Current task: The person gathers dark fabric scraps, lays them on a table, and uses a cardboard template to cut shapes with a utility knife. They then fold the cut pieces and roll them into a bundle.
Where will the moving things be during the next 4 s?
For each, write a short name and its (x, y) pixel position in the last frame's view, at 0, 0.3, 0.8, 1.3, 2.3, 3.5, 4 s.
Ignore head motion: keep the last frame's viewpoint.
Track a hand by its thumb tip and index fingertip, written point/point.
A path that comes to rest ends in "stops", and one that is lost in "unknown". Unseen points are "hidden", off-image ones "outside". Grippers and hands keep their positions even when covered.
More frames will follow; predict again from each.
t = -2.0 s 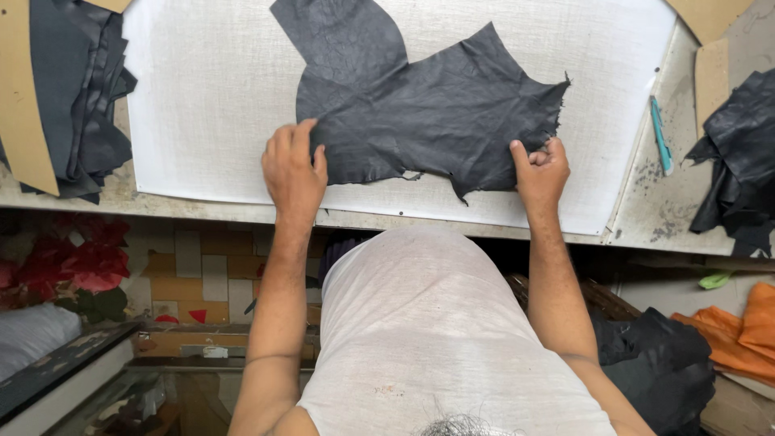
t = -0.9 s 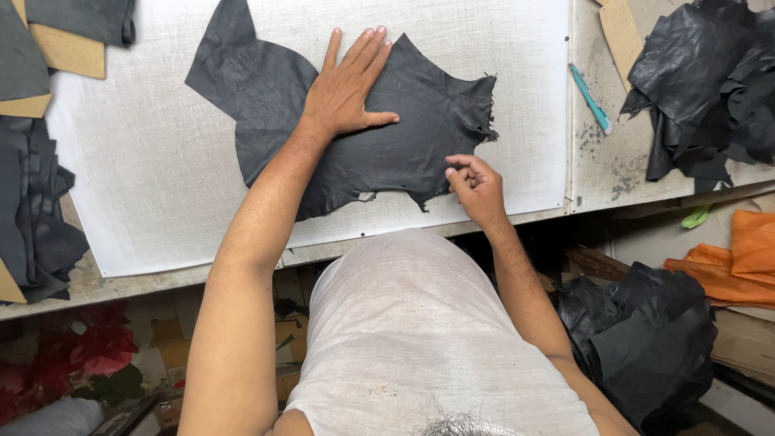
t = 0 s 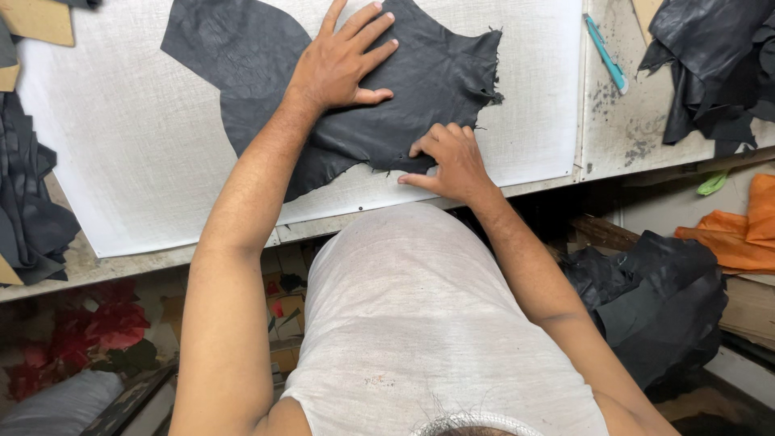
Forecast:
dark leather piece: (369, 119) (354, 98) (360, 104) (356, 113) (394, 46) stops
tan cardboard template: hidden hidden outside outside hidden (328, 112) (321, 103)
left hand: (395, 96)/(392, 41) (392, 183)/(398, 130) (279, 180)/(260, 187) (275, 190)/(259, 188) (268, 106)/(231, 75) (278, 124)/(235, 94) (256, 116)/(218, 87)
right hand: (405, 178)/(419, 160) (438, 153)/(442, 147) outside outside outside (458, 129)/(484, 95) (453, 131)/(468, 96)

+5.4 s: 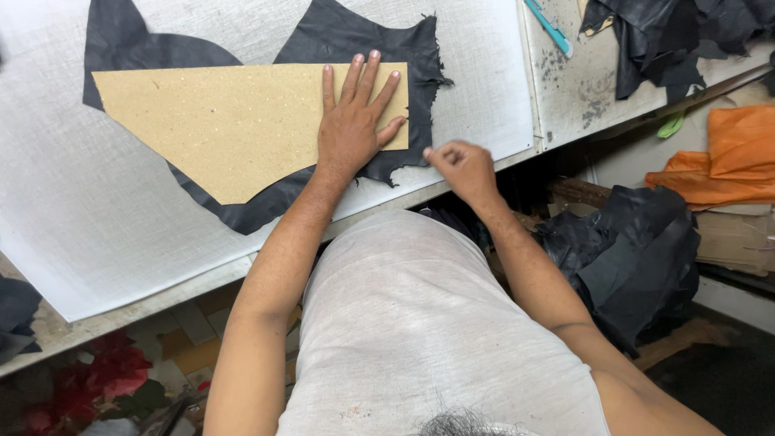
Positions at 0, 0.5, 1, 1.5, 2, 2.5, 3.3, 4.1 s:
dark leather piece: (333, 42) (324, 42) (336, 45) (332, 55) (332, 55) (328, 50) (317, 55) (317, 55)
tan cardboard template: (248, 121) (264, 125) (275, 124) (284, 130) (291, 124) (290, 119) (289, 130) (286, 126)
left hand: (410, 122)/(401, 75) (417, 128)/(410, 81) (424, 125)/(418, 77) (257, 192)/(223, 171) (222, 184)/(204, 173) (114, 91)/(105, 103) (222, 164)/(185, 142) (238, 163)/(176, 135)
right hand: (431, 151)/(439, 165) (428, 65)/(441, 68) (445, 40)/(459, 29) (417, 136)/(426, 100) (415, 135)/(423, 101) (354, 156)/(361, 110) (394, 151)/(393, 128) (431, 141)/(427, 132)

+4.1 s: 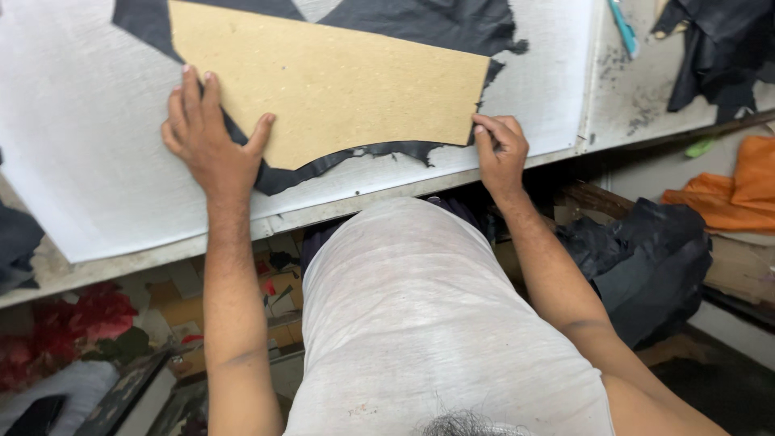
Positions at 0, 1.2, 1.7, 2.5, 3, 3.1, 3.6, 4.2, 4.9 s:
teal utility knife: (622, 27) outside outside (216, 84) (160, 9) (168, 17) outside outside (544, 78)
left hand: (271, 120)/(210, 80) (273, 121)/(208, 81) (342, 111)/(281, 76) (362, 108)/(333, 100) (335, 93)/(273, 69) (307, 81)/(278, 75) (313, 85)/(215, 31) (319, 92)/(192, 34) (316, 89)/(190, 28)
right hand: (479, 127)/(476, 116) (614, 22)/(623, 0) outside (266, 144)/(256, 162) outside/(139, 6) outside/(154, 14) outside/(162, 12) outside (553, 84)/(545, 72)

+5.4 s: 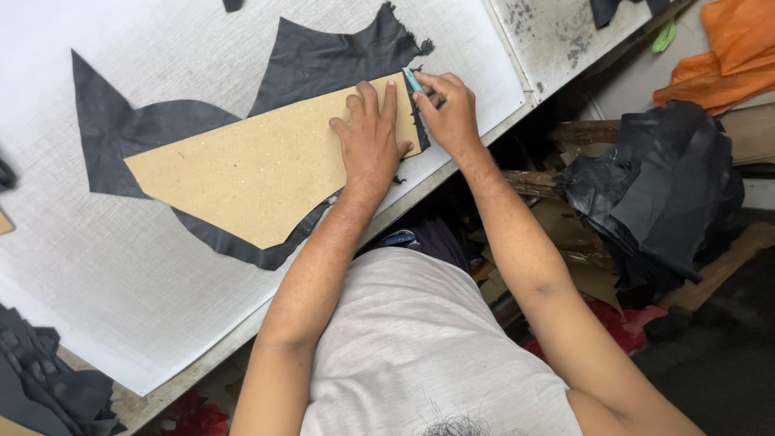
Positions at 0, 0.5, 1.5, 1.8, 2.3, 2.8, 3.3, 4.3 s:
teal utility knife: (415, 87) (437, 184) (417, 36) (441, 14) (347, 203) (281, 245) hidden hidden
dark leather offcuts: hidden (333, 60) (340, 58) (343, 42) (381, 68) stops
left hand: (410, 148)/(391, 82) (410, 145)/(390, 76) (286, 63)/(271, 65) (283, 88)/(276, 77) (263, 233)/(249, 214) (272, 229)/(254, 161) (266, 208)/(257, 154) (279, 230)/(255, 161)
right hand: (416, 95)/(414, 71) (433, 178)/(428, 160) (403, 48)/(417, 45) (427, 21)/(434, 4) (348, 210)/(331, 198) (297, 244)/(274, 245) (325, 240)/(301, 242) (446, 137)/(431, 140)

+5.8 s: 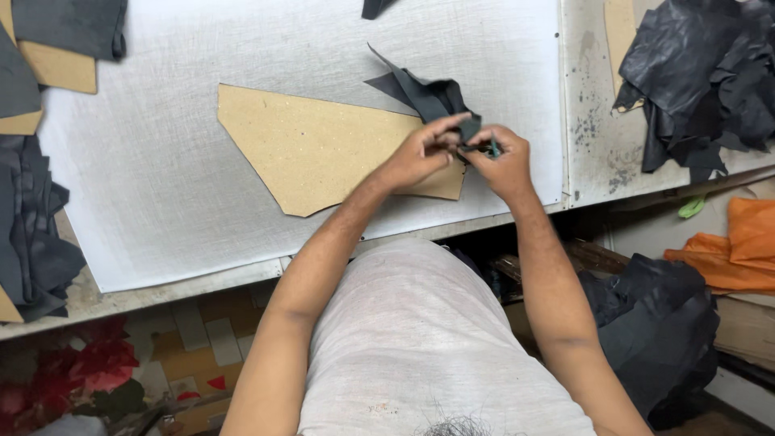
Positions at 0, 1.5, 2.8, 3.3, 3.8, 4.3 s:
dark leather piece: (306, 221) (306, 221) (355, 135) (348, 143) (384, 136) (344, 98)
tan cardboard template: (333, 145) (167, 78) (198, 66) stops
teal utility knife: (492, 148) (646, 184) (593, 128) stops
left hand: (454, 158)/(471, 118) (308, 64)/(293, 46) (265, 194)/(228, 177) (453, 149)/(434, 102) (400, 175)/(372, 118) (309, 170)/(262, 132)
right hand: (464, 150)/(471, 144) (638, 199)/(637, 183) (475, 129)/(479, 111) (465, 114)/(476, 119) (476, 123)/(486, 109) (376, 91)/(403, 31)

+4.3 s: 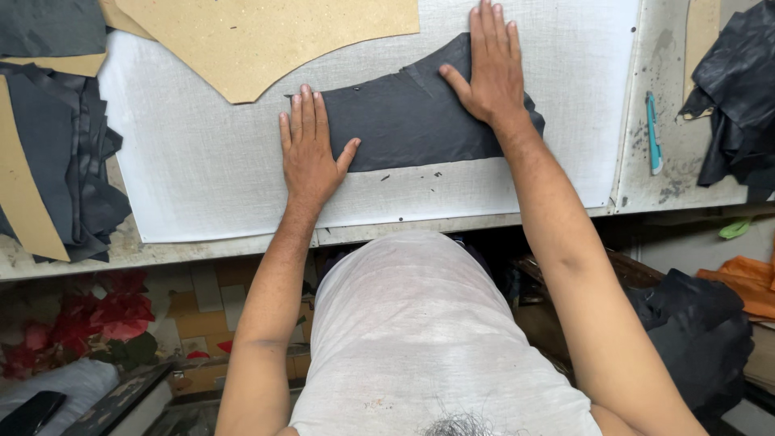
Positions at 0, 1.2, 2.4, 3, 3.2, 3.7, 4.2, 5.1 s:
tan cardboard template: (260, 34) hidden (431, 118) stops
teal utility knife: (653, 133) (653, 133) (653, 133) (653, 133) (653, 133) (654, 126) (562, 118) (588, 137)
right hand: (438, 68)/(476, 6) (570, 166)/(585, 146) (535, 160)/(545, 136) (536, 158)/(543, 138) (539, 157)/(546, 137) (648, 138)/(662, 119) (573, 124)/(574, 108) (588, 146)/(591, 124)

